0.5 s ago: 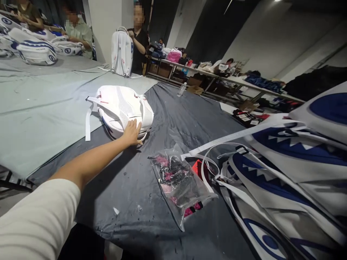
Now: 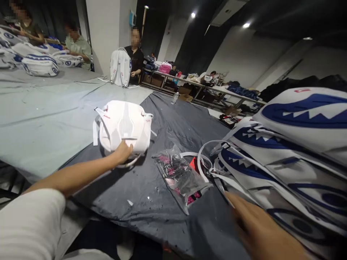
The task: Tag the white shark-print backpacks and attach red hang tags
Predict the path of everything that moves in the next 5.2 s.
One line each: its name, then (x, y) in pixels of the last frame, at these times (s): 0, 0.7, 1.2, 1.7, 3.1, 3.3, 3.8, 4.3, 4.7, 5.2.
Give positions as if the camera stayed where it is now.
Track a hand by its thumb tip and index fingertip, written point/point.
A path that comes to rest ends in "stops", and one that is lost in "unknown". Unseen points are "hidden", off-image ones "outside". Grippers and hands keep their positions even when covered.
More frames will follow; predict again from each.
white shark-print backpack: (125, 130) (113, 205) (102, 219) (125, 212) (115, 186) (114, 186) (114, 185) (116, 187) (109, 209) (106, 247)
green and black pen-like tool: (230, 201) (162, 214) (160, 228) (158, 217) (166, 216) (165, 213) (166, 207) (166, 208) (152, 241) (127, 243)
left hand: (135, 157)/(133, 149) outside/(127, 246) (150, 221)/(145, 205) (144, 196)/(148, 190) (146, 200)/(143, 203) (145, 200)/(142, 203) (145, 199)/(142, 203) (148, 199)/(144, 199) (140, 197)/(135, 189) (122, 194)/(133, 181)
right hand: (219, 208)/(201, 187) (155, 207)/(159, 202) (152, 225)/(158, 219) (151, 217)/(161, 210) (155, 203)/(154, 205) (155, 200)/(154, 204) (154, 198)/(154, 203) (155, 199)/(155, 204) (146, 221)/(152, 208) (125, 225)/(117, 217)

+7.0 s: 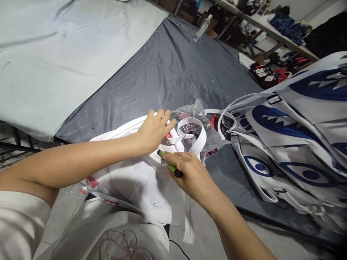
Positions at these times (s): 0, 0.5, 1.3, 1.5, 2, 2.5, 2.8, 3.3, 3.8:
white shark-print backpack: (141, 170) (142, 170) (139, 176) (141, 182) (143, 186) (143, 177) (141, 172) (142, 174) (141, 175)
green and black pen-like tool: (170, 164) (172, 163) (165, 167) (149, 162) (155, 166) (152, 156) (146, 150) stops
left hand: (161, 136)/(175, 119) (162, 137)/(175, 119) (140, 142)/(170, 113) (133, 139)/(164, 113) (132, 141)/(154, 103) (136, 132)/(154, 104) stops
right hand: (171, 165)/(160, 162) (173, 166)/(159, 161) (160, 166)/(152, 156) (144, 166)/(138, 156) (153, 168)/(146, 156) (149, 157)/(144, 147) (145, 151)/(140, 142) (144, 149)/(140, 140) (143, 147)/(139, 138)

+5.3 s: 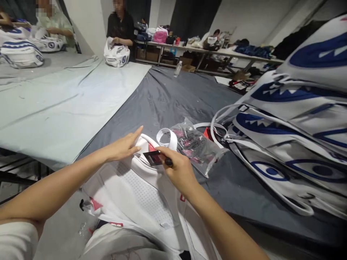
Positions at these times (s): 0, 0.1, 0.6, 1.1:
white shark-print backpack: (144, 195) (141, 194) (136, 193) (135, 190)
green and black pen-like tool: (168, 162) (156, 160) (146, 162) (134, 158)
left hand: (141, 148)/(142, 127) (134, 153)/(131, 132) (127, 164)/(127, 140) (126, 160)/(125, 140)
right hand: (165, 159)/(155, 149) (157, 161)/(148, 152) (146, 165)/(140, 164) (132, 160)/(131, 157)

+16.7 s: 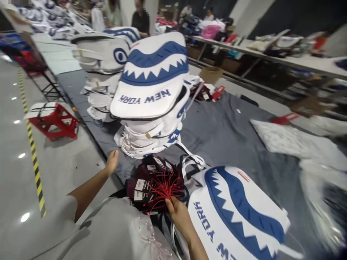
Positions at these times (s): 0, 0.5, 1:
bundle of red-stringed hang tags: (156, 185) (147, 174) (154, 176)
left hand: (120, 152)/(118, 151) (127, 146)/(127, 145) (140, 179)/(137, 181)
right hand: (166, 197)/(167, 205) (163, 187)/(163, 191) (169, 188)/(173, 190)

